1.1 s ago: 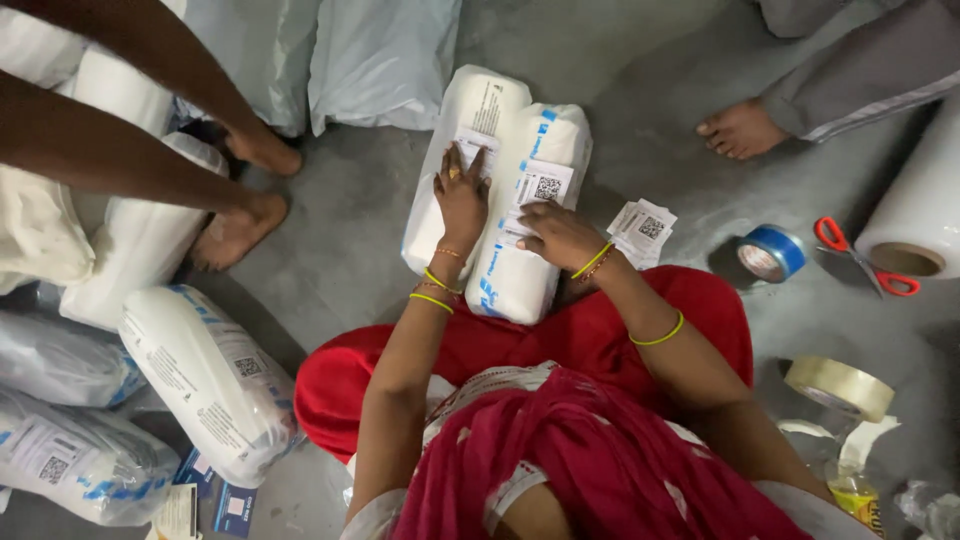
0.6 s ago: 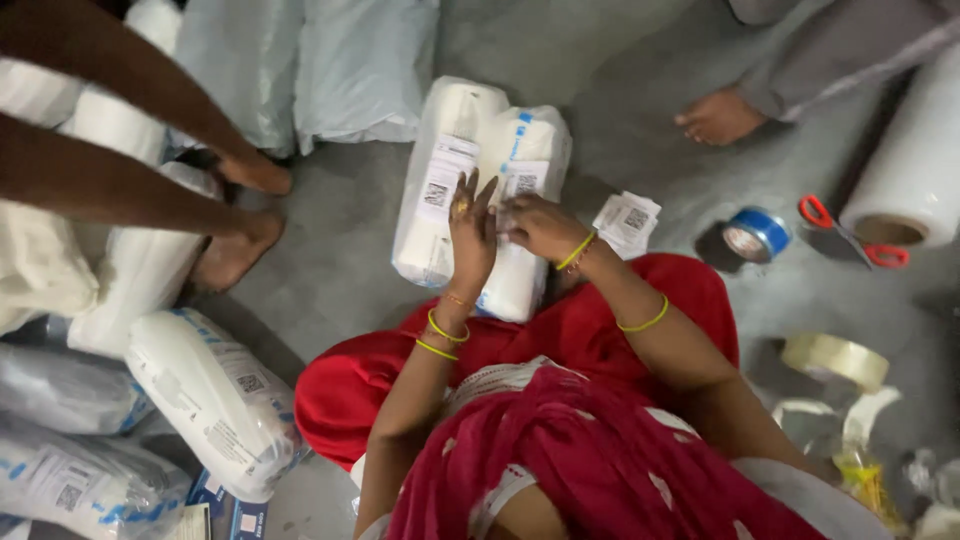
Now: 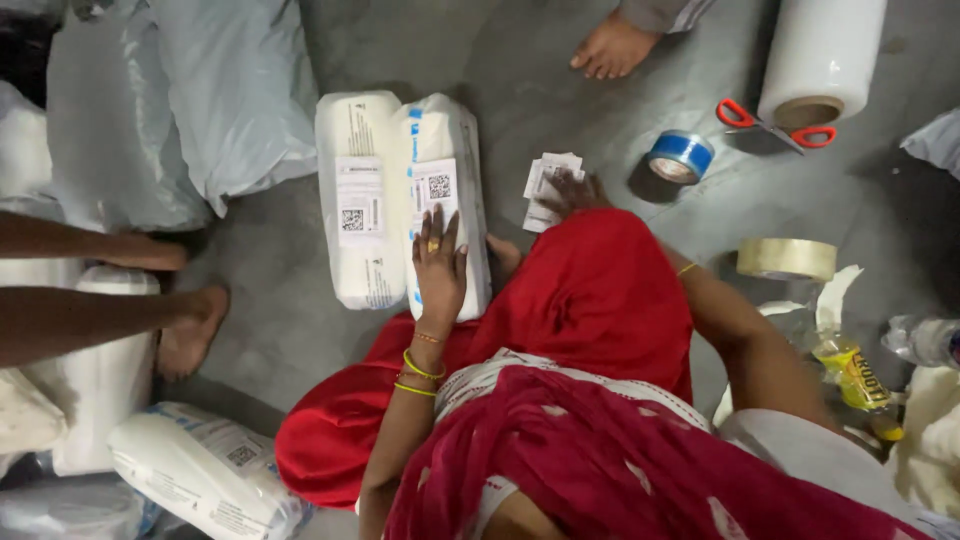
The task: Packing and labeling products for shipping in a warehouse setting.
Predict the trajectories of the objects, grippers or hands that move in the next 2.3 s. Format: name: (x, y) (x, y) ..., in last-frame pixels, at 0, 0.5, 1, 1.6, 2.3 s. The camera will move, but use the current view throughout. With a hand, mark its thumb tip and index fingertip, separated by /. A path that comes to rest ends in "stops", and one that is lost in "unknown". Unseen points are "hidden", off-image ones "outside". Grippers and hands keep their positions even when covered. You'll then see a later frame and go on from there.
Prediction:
stack of white QR code labels: (552, 187) (559, 140) (564, 149) (561, 154) (553, 171)
right hand: (566, 210)/(551, 174) (580, 132)/(567, 116) (581, 187)/(573, 162) (580, 180)/(575, 163) (723, 143)/(726, 145)

